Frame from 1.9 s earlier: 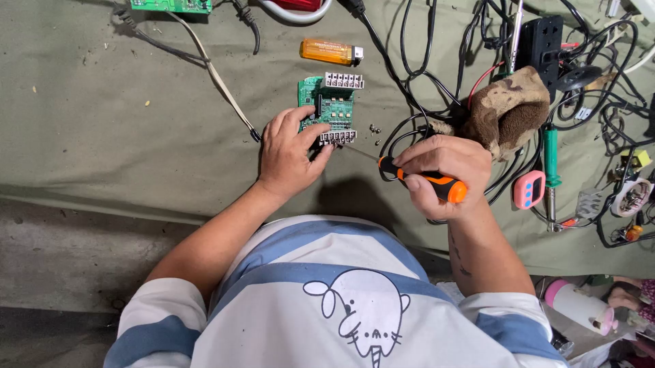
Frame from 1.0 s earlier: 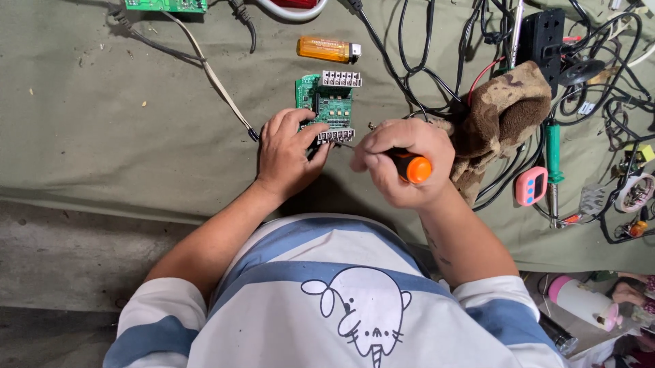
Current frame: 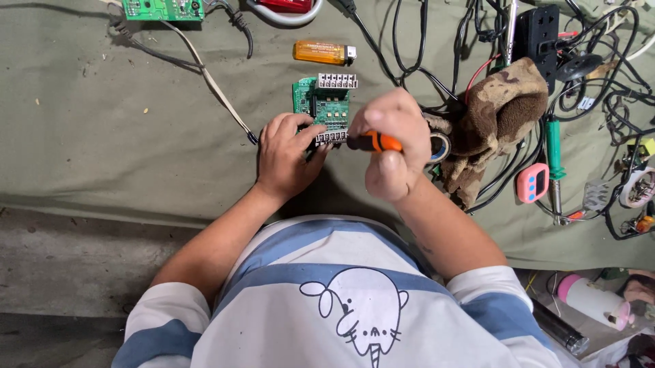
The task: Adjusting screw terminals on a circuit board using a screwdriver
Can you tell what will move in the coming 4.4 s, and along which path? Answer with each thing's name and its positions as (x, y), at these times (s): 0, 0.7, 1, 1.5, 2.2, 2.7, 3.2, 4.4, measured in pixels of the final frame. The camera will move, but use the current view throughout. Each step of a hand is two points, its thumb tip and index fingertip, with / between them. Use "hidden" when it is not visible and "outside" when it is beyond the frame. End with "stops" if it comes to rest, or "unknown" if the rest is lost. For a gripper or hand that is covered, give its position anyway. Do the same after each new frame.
orange and black screwdriver: (370, 141) (361, 161) (374, 160) (377, 164) (380, 180) (384, 173) (383, 171) (372, 156)
green circuit board with screw terminals: (325, 109) (324, 109) (325, 108) (324, 108) (350, 109) (342, 110) (338, 111) (340, 105)
left hand: (326, 146)/(324, 130) (327, 144)/(324, 130) (327, 144)/(324, 129) (325, 146)/(323, 129) (355, 190)/(343, 147) (367, 174)/(366, 146) (360, 167)/(368, 150) (363, 168)/(376, 132)
right hand: (391, 156)/(364, 115) (349, 177)/(346, 146) (361, 179)/(369, 145) (355, 181)/(378, 151) (355, 187)/(376, 159) (370, 188)/(378, 163) (366, 197)/(372, 145) (387, 178)/(375, 156)

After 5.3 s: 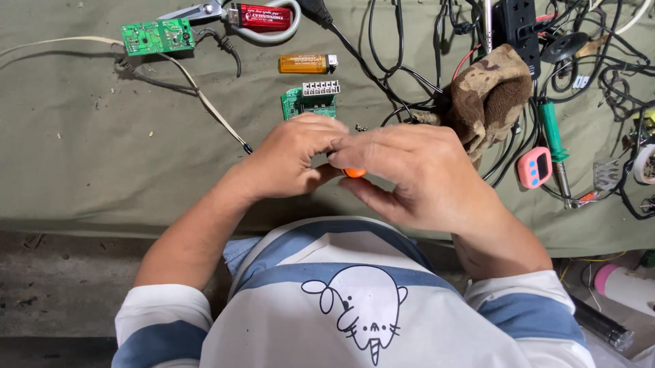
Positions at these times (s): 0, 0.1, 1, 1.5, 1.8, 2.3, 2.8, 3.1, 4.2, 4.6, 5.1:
orange and black screwdriver: (351, 169) (351, 167) (345, 155) (382, 163) (378, 167) (365, 149) (367, 153) (374, 155) (371, 162) (362, 159) (340, 154)
left hand: (346, 167)/(351, 152) (344, 170)/(343, 160) (326, 156)/(318, 138) stops
right hand: (345, 178)/(338, 162) (330, 185)/(334, 159) (358, 177)/(329, 173) (436, 160)/(411, 160) (440, 179)/(405, 178) (400, 162)/(389, 168) (396, 174)/(385, 176) (416, 185)/(385, 175) (420, 186)/(378, 175) (395, 195)/(358, 184) (336, 180)/(319, 183)

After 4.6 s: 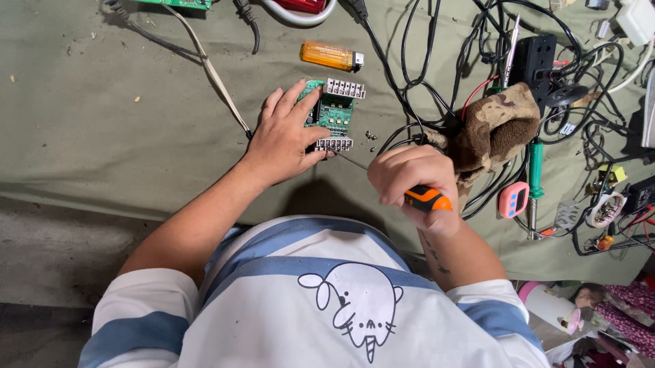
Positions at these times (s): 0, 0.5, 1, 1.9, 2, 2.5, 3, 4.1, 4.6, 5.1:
orange and black screwdriver: (397, 184) (378, 177) (404, 207) (463, 239) (463, 238) (457, 221) (455, 210) (429, 206) (419, 203) (416, 201)
left hand: (330, 156)/(324, 136) (330, 156)/(324, 136) (329, 150)/(326, 132) (368, 132)/(361, 135) (375, 140)/(367, 143) (325, 172)/(329, 171) (318, 167)/(325, 163) (325, 174)/(326, 170) stops
right hand: (433, 233)/(382, 207) (378, 210)/(344, 200) (378, 215)/(365, 205) (444, 234)/(432, 222) (444, 231)/(432, 220) (439, 217)/(431, 206) (450, 208)/(438, 195) (440, 208)/(433, 215) (480, 222)/(438, 219) (480, 221)/(436, 217)

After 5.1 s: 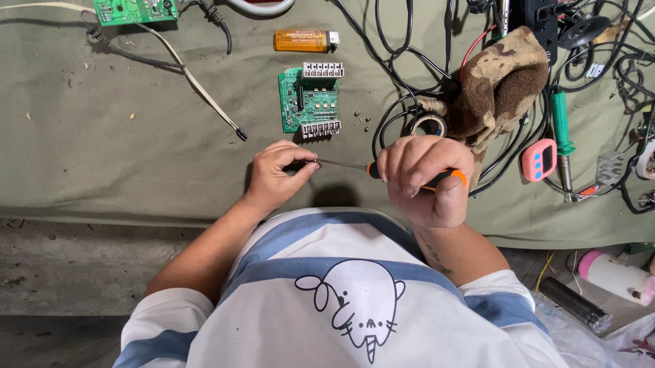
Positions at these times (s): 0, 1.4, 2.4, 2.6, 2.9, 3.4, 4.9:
orange and black screwdriver: (389, 172) (384, 180) (382, 153) (371, 148) (362, 142) (363, 144) (361, 150)
small metal screw: (316, 159) (318, 160) (315, 140) stops
left hand: (316, 162)/(314, 158) (317, 162)/(316, 156) (312, 139)/(304, 118) stops
right hand: (455, 183)/(416, 187) (418, 203)/(398, 202) (433, 173)/(412, 174) (416, 164)/(399, 167) (407, 156)/(391, 159) (409, 158)/(392, 160) (402, 164)/(384, 165)

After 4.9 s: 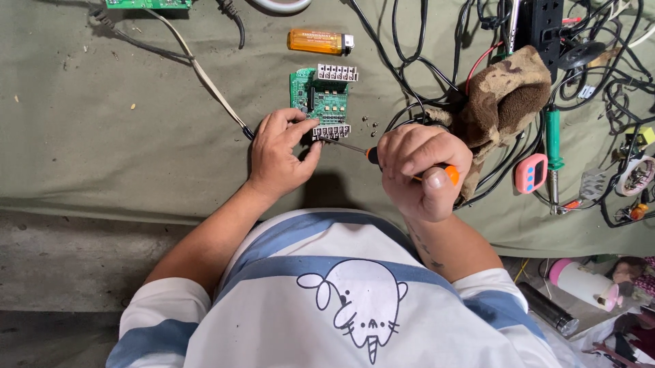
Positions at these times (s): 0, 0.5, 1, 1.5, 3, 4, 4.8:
orange and black screwdriver: (384, 158) (383, 157) (383, 157) (378, 157) (359, 167) (362, 151) (383, 158)
green circuit board with screw terminals: (322, 102) (322, 102) (322, 102) (322, 103) (323, 104) (336, 110) (323, 102)
left hand: (320, 142)/(318, 123) (320, 142)/(318, 123) (315, 141)/(318, 124) (314, 142)/(317, 124) (314, 141)/(319, 124) (351, 174)/(350, 135) (317, 139)/(322, 122)
right hand: (426, 175)/(405, 174) (427, 175)/(407, 174) (425, 175)/(404, 175) (413, 175)/(394, 172) (352, 187)/(366, 170) (327, 173)/(362, 131) (380, 173)/(414, 152)

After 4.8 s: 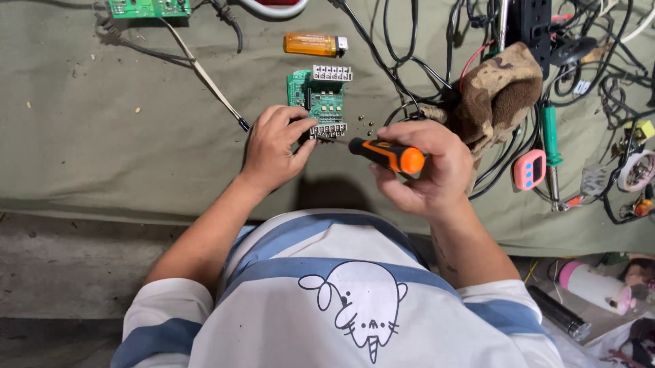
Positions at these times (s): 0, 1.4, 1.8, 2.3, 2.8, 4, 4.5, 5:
orange and black screwdriver: (374, 151) (387, 171) (385, 171) (378, 177) (358, 167) (364, 163) (352, 160) (349, 181)
left hand: (314, 139)/(317, 122) (315, 138)/(317, 125) (314, 138)/(317, 126) (315, 139)/(318, 125) (314, 139)/(318, 124) (312, 145)/(314, 123) (333, 147)/(326, 143) (342, 194)/(342, 146)
right hand: (372, 166)/(402, 144) (363, 169)/(371, 170) (363, 169)/(368, 172) (351, 175)/(356, 173) (333, 164)/(336, 162) (333, 155)/(339, 152) (320, 175)/(334, 129) (326, 198)/(355, 166)

